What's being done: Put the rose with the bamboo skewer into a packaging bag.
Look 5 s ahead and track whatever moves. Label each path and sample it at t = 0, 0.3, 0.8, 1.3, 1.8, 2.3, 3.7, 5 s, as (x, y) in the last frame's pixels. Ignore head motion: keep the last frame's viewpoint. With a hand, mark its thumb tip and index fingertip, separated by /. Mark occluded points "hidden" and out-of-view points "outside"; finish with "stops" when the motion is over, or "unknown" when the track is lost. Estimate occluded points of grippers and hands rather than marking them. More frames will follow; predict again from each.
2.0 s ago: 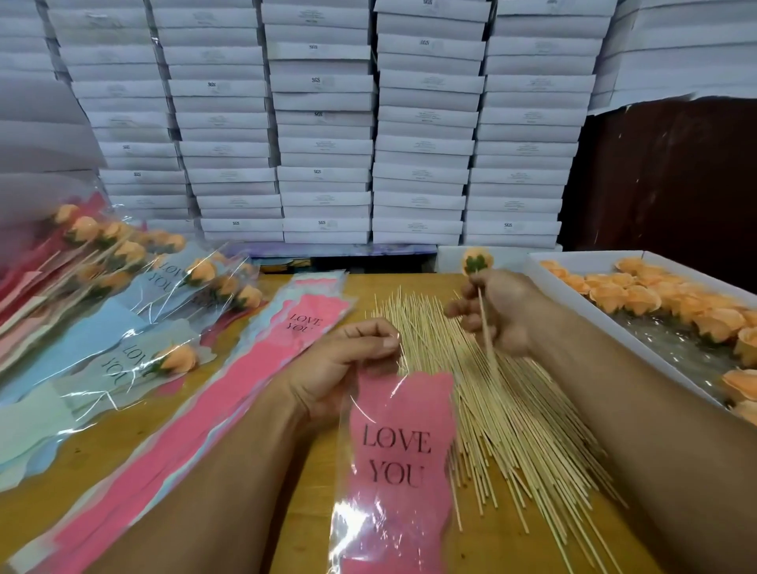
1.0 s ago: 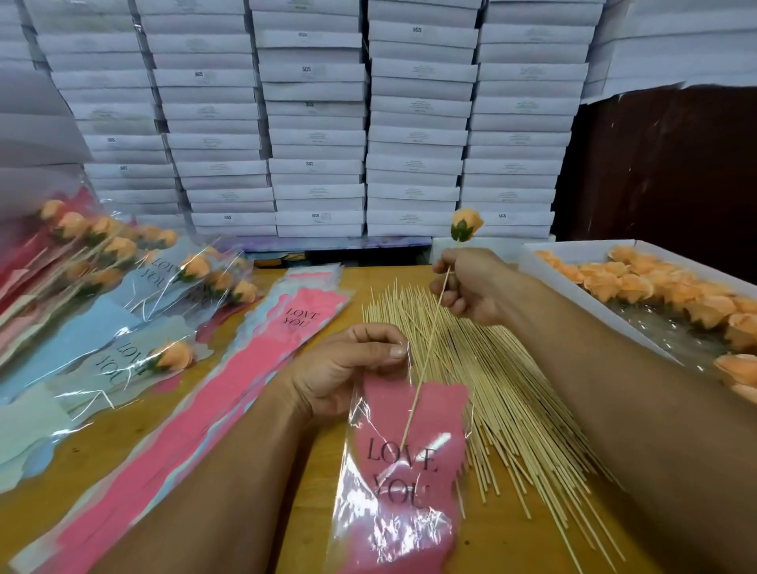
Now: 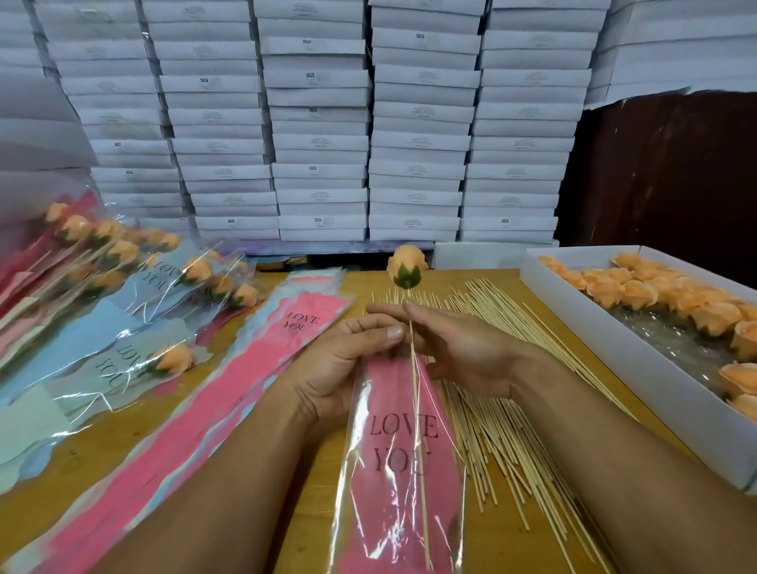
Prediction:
orange rose on a bamboo skewer: (407, 270) (434, 283) (418, 323) (419, 328) (420, 332) (417, 337) (465, 318) hidden
pink LOVE YOU packaging bag: (400, 479) (389, 499) (407, 499) (419, 492) (425, 488) (444, 489) (364, 429) hidden
left hand: (412, 339)/(417, 335) (420, 358)/(423, 352) (417, 358)/(413, 354) (408, 340)/(405, 344) (415, 335)/(403, 341) (381, 296)/(414, 356) (401, 396)/(397, 406) unknown
right hand: (400, 297)/(367, 310) (434, 277)/(423, 285) (419, 297)/(411, 310) (408, 303)/(405, 320) (408, 339)/(402, 322) (406, 338)/(406, 321) (501, 263)/(486, 279) (465, 296)/(461, 313)

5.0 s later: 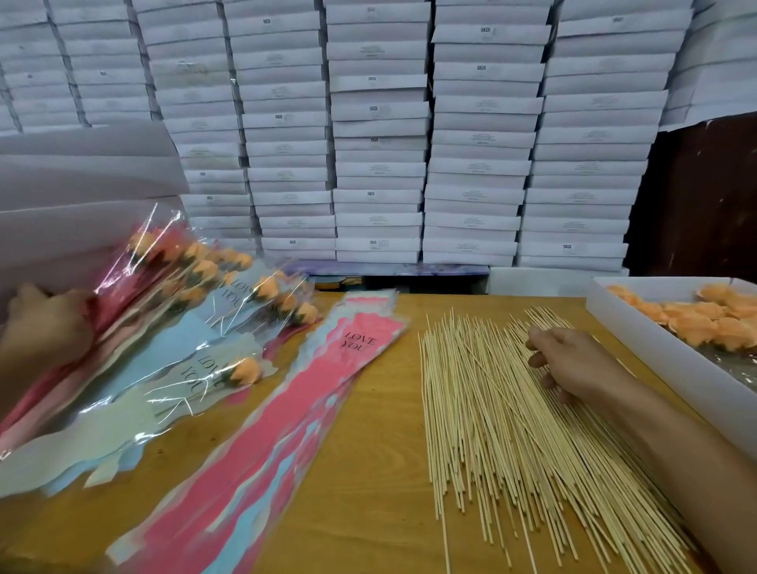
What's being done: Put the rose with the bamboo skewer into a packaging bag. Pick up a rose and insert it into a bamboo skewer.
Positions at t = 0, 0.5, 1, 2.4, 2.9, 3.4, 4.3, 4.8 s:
orange rose head: hidden hidden hidden hidden hidden outside (593, 271) (504, 348)
right hand: (530, 325)/(524, 343) (521, 329)/(521, 349) (515, 340)/(518, 353) (674, 291)/(687, 298) outside outside (580, 274)/(569, 254) (502, 352)/(515, 315)

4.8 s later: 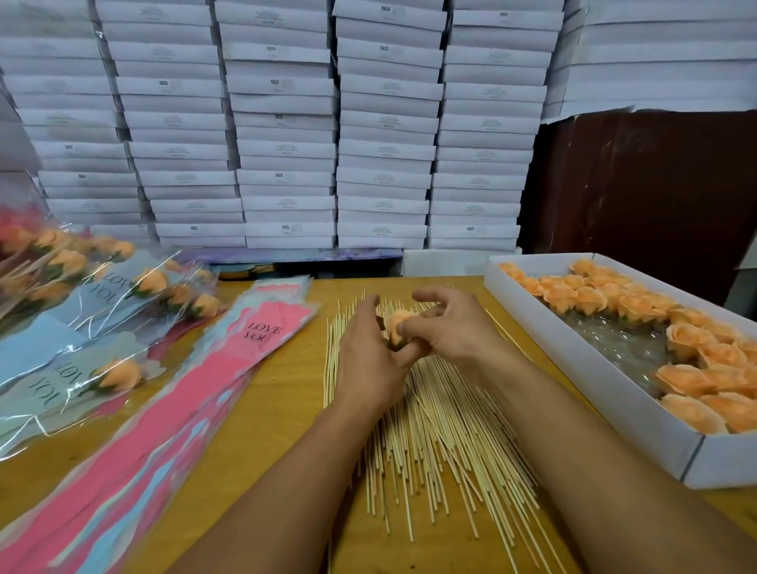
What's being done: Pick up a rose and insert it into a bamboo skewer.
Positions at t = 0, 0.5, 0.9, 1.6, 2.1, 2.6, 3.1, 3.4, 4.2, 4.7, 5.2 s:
orange rose head: (400, 327) (379, 327) (380, 328) (346, 310) (335, 294) (342, 293) (342, 293) (342, 293) (343, 293) (337, 298) (343, 300)
bamboo skewer: hidden hidden hidden (434, 400) (430, 434) (438, 433) (443, 432) (446, 432) (451, 433) stops
left hand: (423, 338)/(384, 292) (380, 308)/(364, 304) (374, 307)/(368, 301) (341, 297)/(366, 303) (323, 284)/(344, 295) (330, 282)/(341, 292) (333, 282)/(346, 291) (331, 283)/(344, 294) (332, 282)/(345, 293) (333, 280)/(335, 284) (344, 285)/(341, 282)
right hand: (397, 330)/(411, 295) (391, 354)/(431, 364) (425, 349)/(431, 362) (383, 329)/(359, 317) (368, 342)/(337, 292) (374, 347)/(342, 293) (376, 351)/(342, 298) (377, 351)/(342, 297) (380, 351)/(346, 297) (378, 345)/(353, 299) (383, 347)/(354, 317)

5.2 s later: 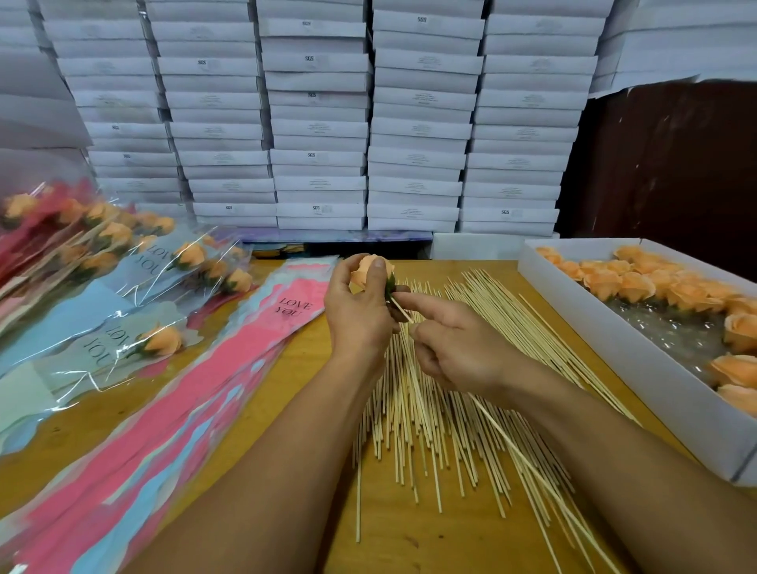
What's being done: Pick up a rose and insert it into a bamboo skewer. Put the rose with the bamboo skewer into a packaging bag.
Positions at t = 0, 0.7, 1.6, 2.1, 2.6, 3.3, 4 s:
orange rose head: (375, 275) (391, 261) (394, 268) (442, 252) (432, 251) (460, 248) (456, 267)
bamboo skewer: (487, 414) (486, 400) (492, 404) (496, 396) (501, 391) (501, 385) (499, 392)
pink LOVE YOU packaging bag: (187, 402) hidden (241, 360) (360, 340) (430, 437) (402, 436) (406, 444)
left hand: (376, 260)/(373, 257) (331, 275)/(312, 268) (268, 303)/(269, 312) (395, 326)/(403, 317) (449, 317)/(416, 341) (382, 320)/(367, 275) (380, 310)/(378, 294)
right hand: (414, 322)/(387, 290) (427, 313)/(403, 312) (432, 317)/(408, 318) (406, 290)/(435, 307) (413, 328)/(420, 325) (421, 318)/(439, 292) (417, 333)/(436, 309)

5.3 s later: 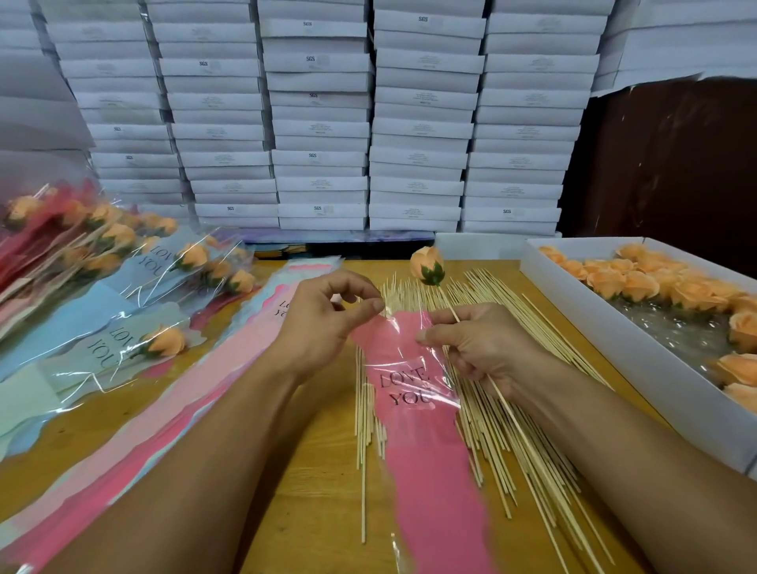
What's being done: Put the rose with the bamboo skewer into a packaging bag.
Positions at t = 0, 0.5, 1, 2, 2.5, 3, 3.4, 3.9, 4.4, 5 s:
orange rose head: (427, 265) (456, 259) (500, 197) (414, 233) (438, 257) (416, 295) (413, 316) (402, 337) (422, 322) (423, 320)
bamboo skewer: (503, 402) (534, 391) (431, 313) (392, 395) (386, 412) (394, 430) (415, 449) (416, 466) (403, 432) (407, 434)
pink LOVE YOU packaging bag: (428, 462) (399, 474) (353, 475) (387, 461) (380, 473) (398, 483) (412, 473) (417, 478) (401, 463) (401, 465)
left hand: (379, 305)/(377, 303) (386, 319)/(386, 318) (399, 356)/(396, 346) (393, 322)/(390, 320) (406, 337)/(406, 331) (406, 335)/(403, 331) (402, 319)/(393, 316) (401, 313)/(396, 312) (391, 280)/(399, 312) (397, 309)/(412, 333)
right hand: (416, 343)/(426, 328) (468, 297)/(459, 302) (480, 241)/(461, 238) (396, 285)/(378, 291) (440, 250)/(428, 246) (407, 289)/(411, 283) (406, 286)/(403, 307) (390, 310)/(393, 321) (415, 300)/(415, 303) (417, 300)/(417, 296)

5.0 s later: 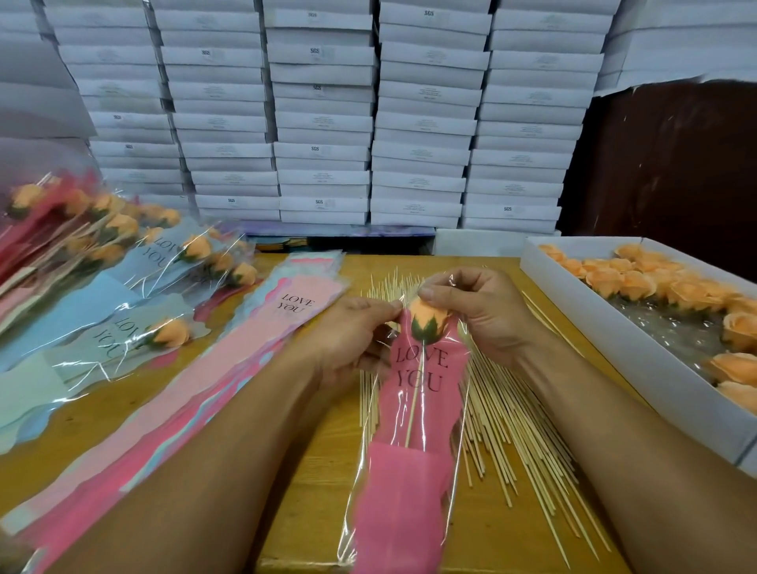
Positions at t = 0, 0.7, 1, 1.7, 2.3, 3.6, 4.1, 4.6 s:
orange rose head: (428, 316) (430, 306) (425, 302) (315, 255) (330, 223) (34, 139) (38, 151) (42, 164)
bamboo skewer: (410, 426) (387, 383) (385, 379) (329, 314) hidden hidden hidden hidden
pink LOVE YOU packaging bag: (405, 456) (369, 438) (365, 435) (369, 394) (383, 361) outside outside outside
left hand: (402, 304)/(417, 328) (433, 327)/(436, 353) (422, 343)/(429, 356) (340, 283)/(351, 283) (346, 263)/(357, 278) outside unknown
right hand: (422, 296)/(423, 292) (451, 251)/(448, 280) (459, 250)/(449, 274) (392, 456)/(407, 476) (361, 384)/(371, 382) (367, 349)/(361, 358) unknown

